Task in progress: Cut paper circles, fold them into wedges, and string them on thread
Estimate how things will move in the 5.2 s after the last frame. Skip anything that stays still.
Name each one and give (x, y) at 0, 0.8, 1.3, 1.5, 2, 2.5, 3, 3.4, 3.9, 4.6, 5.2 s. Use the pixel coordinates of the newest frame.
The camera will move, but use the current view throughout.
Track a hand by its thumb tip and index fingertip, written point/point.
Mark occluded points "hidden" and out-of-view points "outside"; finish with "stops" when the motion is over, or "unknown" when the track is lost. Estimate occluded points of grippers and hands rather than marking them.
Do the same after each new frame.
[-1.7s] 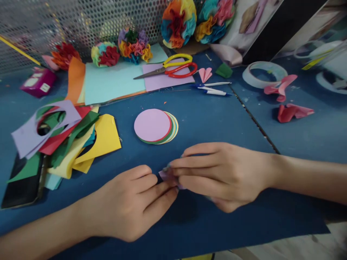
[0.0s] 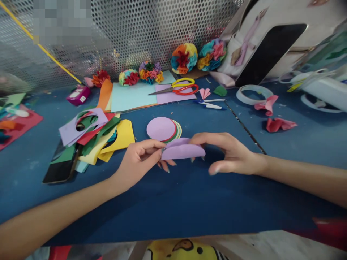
folded purple paper circle: (183, 150) (186, 159) (187, 158) (184, 161) (188, 170) (190, 172) (192, 177) (196, 182) (193, 177) (191, 169) (189, 166)
left hand: (168, 149)/(170, 151) (189, 170)/(178, 160) (187, 165)/(176, 152) (186, 166)/(175, 155) (193, 178)/(182, 167) (183, 171)/(187, 163) (180, 171)/(187, 178) (185, 177)/(191, 183) (182, 172)/(189, 180) (179, 169)/(187, 174) (177, 167)/(186, 171)
right hand: (199, 169)/(186, 152) (188, 172)/(188, 165) (189, 166)/(189, 164) (190, 168)/(189, 165) (189, 165)/(191, 162) (189, 166)/(188, 154) (192, 172)/(187, 153) (194, 177)/(195, 176) (197, 152)/(206, 169) (192, 178)/(200, 175) (189, 170)/(206, 172)

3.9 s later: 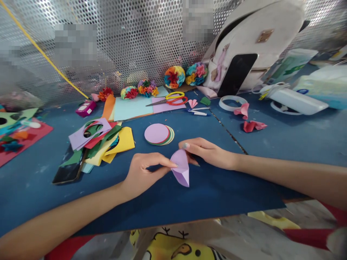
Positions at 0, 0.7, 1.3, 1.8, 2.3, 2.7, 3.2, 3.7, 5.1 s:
folded purple paper circle: (181, 167) (179, 161) (179, 160) (178, 161) (178, 158) (176, 153) (175, 164) (174, 157) (175, 155)
left hand: (173, 164)/(178, 169) (170, 162)/(176, 165) (170, 162)/(176, 163) (173, 163)/(176, 167) (173, 161)/(175, 164) (171, 159)/(171, 144) (166, 163)/(170, 149) (171, 158)/(171, 158) (173, 152)/(171, 157)
right hand: (181, 145)/(192, 161) (178, 165)/(188, 167) (179, 163)/(193, 165) (184, 165)/(188, 168) (184, 164)/(188, 161) (181, 156)/(178, 147) (179, 160)/(172, 152) (180, 152)/(176, 149) (182, 152)/(187, 155)

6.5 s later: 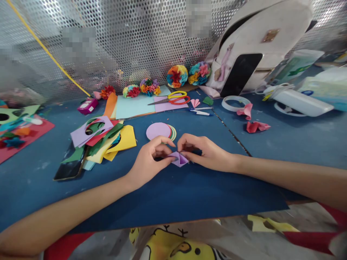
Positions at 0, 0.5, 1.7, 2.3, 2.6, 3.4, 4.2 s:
folded purple paper circle: (179, 159) (181, 166) (183, 167) (183, 163) (181, 161) (181, 163) (181, 159)
left hand: (178, 159)/(173, 149) (180, 162)/(183, 159) (177, 165)/(184, 169) (176, 162)/(181, 166) (175, 161)/(179, 164) (177, 162)/(179, 167) (176, 160)/(179, 163)
right hand: (181, 153)/(182, 154) (182, 158)/(181, 157) (179, 161)/(190, 159) (180, 160)/(189, 162) (183, 155)/(191, 158) (184, 163)/(194, 170) (181, 155)/(184, 160)

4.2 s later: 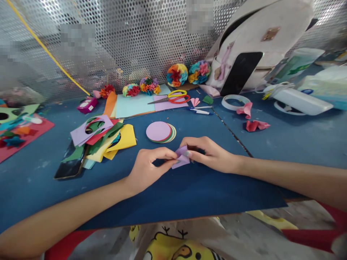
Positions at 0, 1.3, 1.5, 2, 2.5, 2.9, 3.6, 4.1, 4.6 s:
folded purple paper circle: (181, 157) (181, 161) (181, 154) (178, 150) (178, 153) (179, 156) (179, 156) (177, 155) (176, 153)
left hand: (176, 159)/(179, 162) (174, 161)/(183, 163) (180, 161)/(181, 161) (173, 154)/(170, 138) (176, 153)/(171, 151) (178, 151)/(172, 152) (182, 155)/(172, 154) (181, 163)/(174, 152) (181, 162)/(173, 154)
right hand: (181, 153)/(184, 158) (180, 152)/(187, 160) (181, 149)/(181, 153) (184, 145)/(177, 141) (184, 150)/(182, 147) (182, 153)/(182, 146) (182, 154)/(185, 156) (183, 153)/(182, 156) (179, 158)/(180, 158)

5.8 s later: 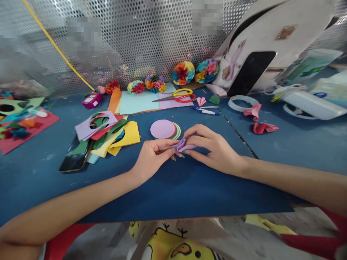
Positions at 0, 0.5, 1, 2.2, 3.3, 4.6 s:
folded purple paper circle: (183, 147) (183, 148) (185, 148) (185, 156) (183, 155) (184, 150)
left hand: (181, 149)/(185, 143) (179, 153)/(187, 145) (181, 152)/(186, 146) (188, 159)/(178, 163) (181, 152)/(181, 154) (184, 159)/(185, 157)
right hand: (185, 148)/(183, 150) (184, 148)/(185, 151) (184, 149)/(187, 152) (188, 150)/(196, 157) (187, 150)/(194, 153) (184, 152)/(190, 151)

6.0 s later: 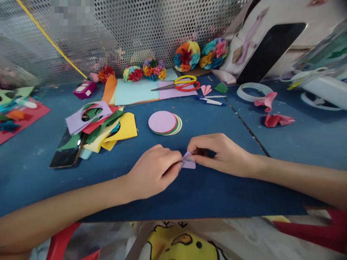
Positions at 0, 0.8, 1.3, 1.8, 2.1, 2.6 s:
folded purple paper circle: (188, 161) (185, 155) stops
left hand: (179, 161)/(175, 171) (168, 169)/(181, 166) (172, 174)/(181, 172) (168, 173)/(179, 175) (170, 175)/(181, 176) (170, 176)/(182, 176)
right hand: (187, 155)/(194, 159) (188, 155)/(190, 155) (185, 152)/(191, 156) (181, 148)/(187, 153) (179, 148)/(187, 152) (178, 146)/(186, 148)

